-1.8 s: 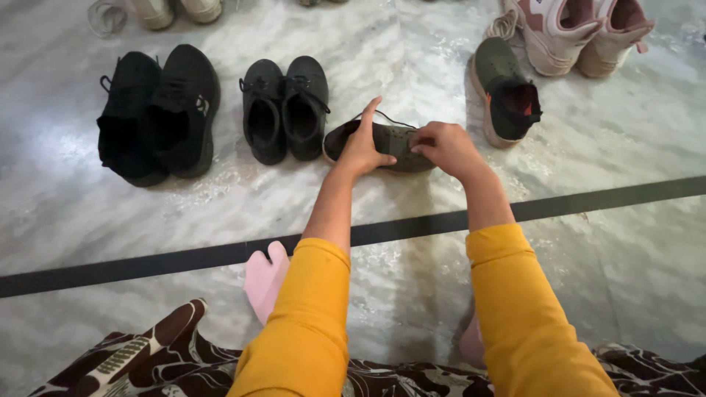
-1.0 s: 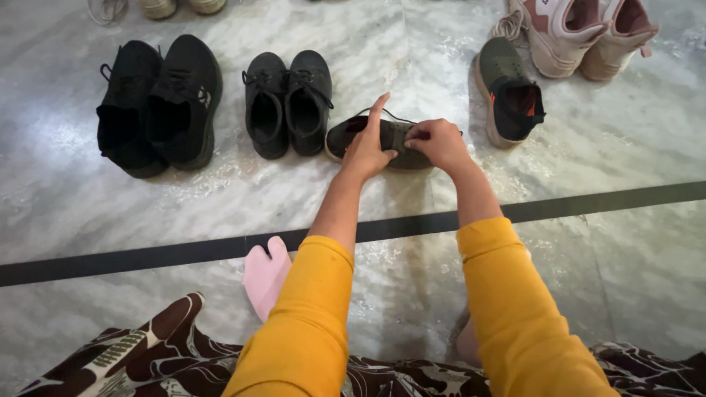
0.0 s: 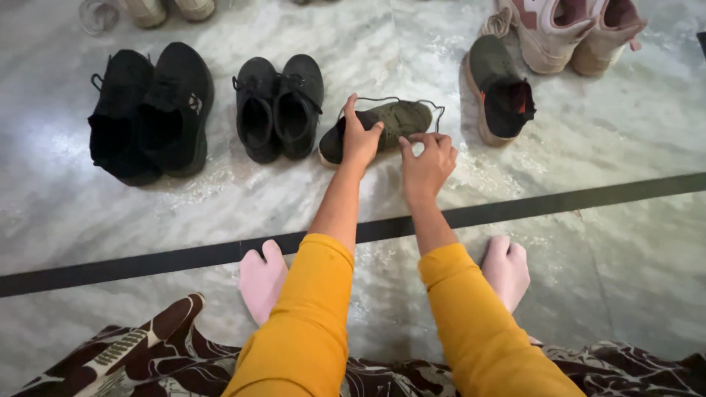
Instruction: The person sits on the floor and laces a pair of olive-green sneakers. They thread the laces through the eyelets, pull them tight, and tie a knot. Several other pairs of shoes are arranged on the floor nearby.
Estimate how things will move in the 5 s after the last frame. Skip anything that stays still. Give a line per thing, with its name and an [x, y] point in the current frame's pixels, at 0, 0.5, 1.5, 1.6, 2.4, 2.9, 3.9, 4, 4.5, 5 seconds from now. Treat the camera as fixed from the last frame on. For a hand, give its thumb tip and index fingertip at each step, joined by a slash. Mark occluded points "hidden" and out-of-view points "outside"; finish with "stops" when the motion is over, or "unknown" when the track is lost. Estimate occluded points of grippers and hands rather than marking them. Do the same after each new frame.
dark shoelace: [417, 106] [419, 101] [456, 120] [454, 124] [390, 140] [398, 147] [429, 125] [430, 126] [432, 127] [429, 135]
left hand: [381, 124]/[353, 93] [381, 125]/[358, 95] [370, 120]/[343, 95] [370, 119]/[342, 94] [372, 123]/[348, 95] [378, 131]/[365, 96] [377, 132]/[355, 95] [378, 131]/[355, 91] [376, 137]/[352, 92] [375, 141]/[354, 93]
right hand: [399, 142]/[411, 137] [396, 136]/[402, 138] [612, 120]/[604, 119] [609, 117]/[598, 116] [396, 157]/[399, 161] [412, 138]/[413, 146] [544, 40]/[530, 36] [564, 28]/[552, 21] outside [479, 34]/[477, 27]

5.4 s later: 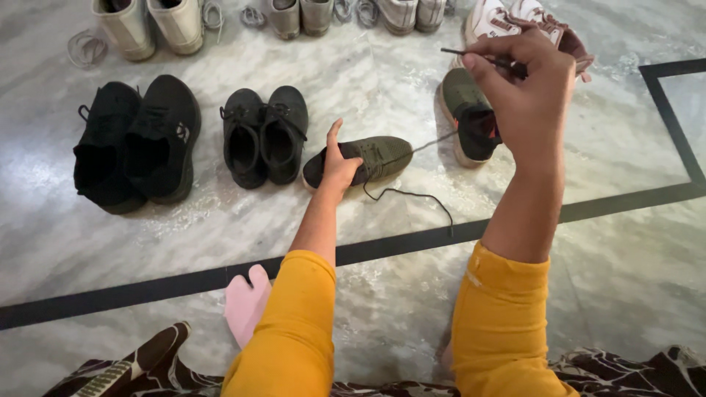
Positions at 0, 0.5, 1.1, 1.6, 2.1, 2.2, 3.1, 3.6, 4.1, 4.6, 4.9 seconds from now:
dark shoelace: [417, 150] [420, 154] [388, 183] [381, 190] [377, 191] [376, 191] [380, 191] [380, 190] [377, 187] [376, 187] [382, 146]
left hand: [362, 162]/[340, 117] [361, 161]/[339, 119] [361, 151]/[341, 126] [363, 156]/[345, 128] [364, 152]/[349, 131] [366, 151]/[348, 134] [365, 155]/[349, 155] [368, 159]/[352, 159] stops
right hand: [471, 58]/[477, 49] [472, 55]/[478, 56] [387, 140]/[388, 132] [380, 154]/[384, 154] [380, 155]/[383, 153] [380, 155]/[383, 154] [379, 163]/[385, 164] [383, 167]/[385, 161] [379, 162]/[372, 151] [375, 138]/[374, 133] [431, 68]/[426, 67]

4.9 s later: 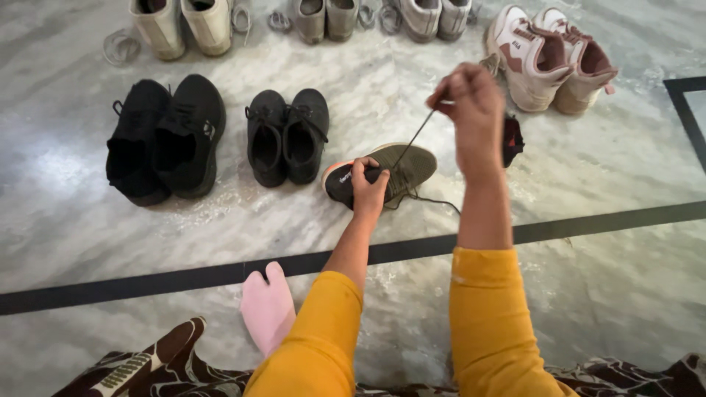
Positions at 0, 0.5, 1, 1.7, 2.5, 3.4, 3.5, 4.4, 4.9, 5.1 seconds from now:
dark shoelace: [406, 152] [438, 138] [433, 151] [405, 199] stops
left hand: [387, 171]/[377, 166] [383, 169]/[371, 163] [380, 169]/[355, 137] [381, 182]/[384, 139] [385, 181]/[384, 145] [387, 181]/[384, 141] [387, 181]/[384, 141] stops
right hand: [458, 78]/[453, 76] [608, 18]/[595, 15] [488, 83]/[488, 73] [406, 169]/[405, 163] stops

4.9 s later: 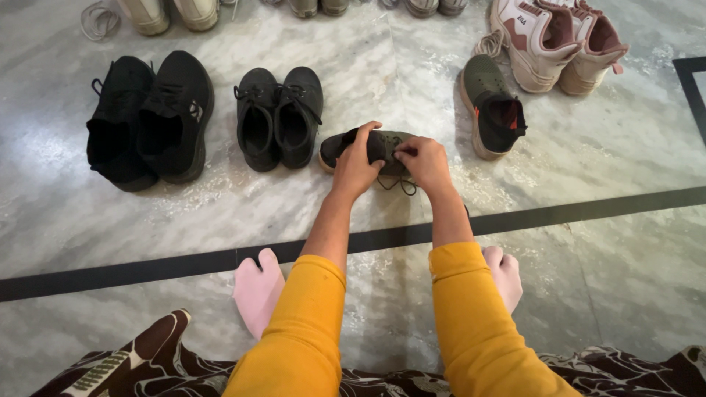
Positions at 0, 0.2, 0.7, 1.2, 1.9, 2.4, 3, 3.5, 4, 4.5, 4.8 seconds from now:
olive-green sneaker: [378, 152] [378, 152] [377, 152] [374, 149] [374, 138] [376, 140] [372, 142] [371, 143] [371, 146] stops
dark shoelace: [400, 182] [401, 182] [399, 180] [396, 180] [417, 163] [420, 165] [402, 168] [408, 153] [419, 140] [404, 175] [399, 180]
left hand: [383, 166]/[377, 123] [384, 165]/[376, 124] [384, 166]/[375, 122] [380, 161]/[364, 118] [367, 137]/[349, 115] [369, 137]/[354, 116] [367, 135]/[350, 108] [364, 136]/[348, 109] [364, 138]/[348, 113] [365, 139]/[347, 114] [361, 150]/[350, 117]
right hand: [398, 155]/[399, 148] [400, 155]/[399, 146] [399, 158]/[399, 149] [394, 159]/[397, 149] [376, 150]/[381, 158] [385, 148]/[389, 156] [424, 132]/[422, 132] [467, 82]/[464, 87] [516, 52]/[518, 54] [421, 94]/[417, 93] [403, 136]/[398, 119]

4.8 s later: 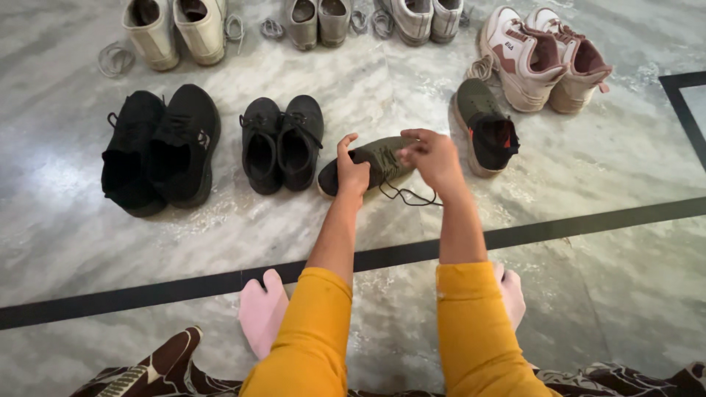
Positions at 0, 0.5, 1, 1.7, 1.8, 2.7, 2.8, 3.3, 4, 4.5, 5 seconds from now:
dark shoelace: [405, 194] [397, 198] [396, 198] [397, 203] [397, 203] [397, 202] [398, 203] [396, 204] [387, 146] [391, 137] [390, 164]
left hand: [368, 166]/[356, 135] [375, 166]/[352, 135] [376, 166]/[357, 137] [370, 155]/[354, 148] [368, 159]/[352, 152] [371, 161]/[359, 152] [373, 162]/[362, 152] [369, 159]/[363, 151] [367, 157]/[365, 154] [368, 156]/[362, 151] [373, 164]/[351, 141]
right hand: [408, 152]/[402, 136] [390, 162]/[394, 162] [389, 164]/[392, 163] [387, 172]/[389, 168] [386, 173]/[388, 168] [387, 171]/[386, 165] [387, 172]/[388, 164] [377, 164]/[380, 159] [424, 83]/[422, 81] [453, 55]/[452, 56] [404, 155]/[416, 164]

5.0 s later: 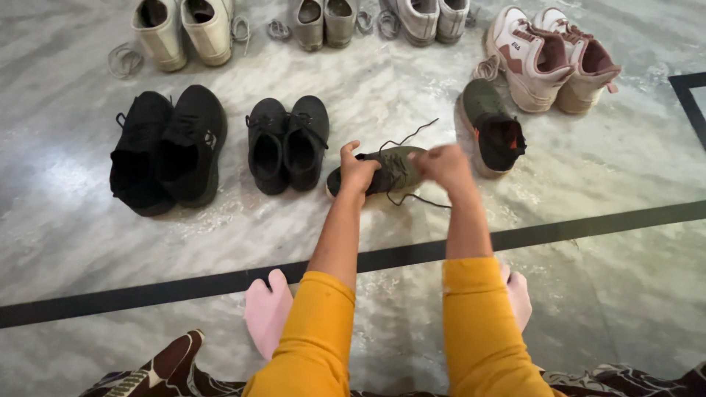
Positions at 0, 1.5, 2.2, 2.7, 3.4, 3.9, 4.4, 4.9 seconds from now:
dark shoelace: [395, 165] [423, 160] [397, 186] [396, 190] [393, 176] [393, 174] stops
left hand: [378, 166]/[356, 143] [377, 157]/[351, 134] [378, 173]/[357, 136] [380, 172]/[361, 136] [388, 160]/[377, 153] [388, 165]/[382, 158] [390, 171]/[374, 161] [395, 176]/[389, 166]
right hand: [409, 157]/[422, 166] [464, 102]/[465, 93] [400, 169]/[404, 166] [398, 175]/[402, 171] [397, 169]/[402, 170] [398, 172]/[404, 172] [398, 177]/[404, 175] [403, 178]/[405, 176]

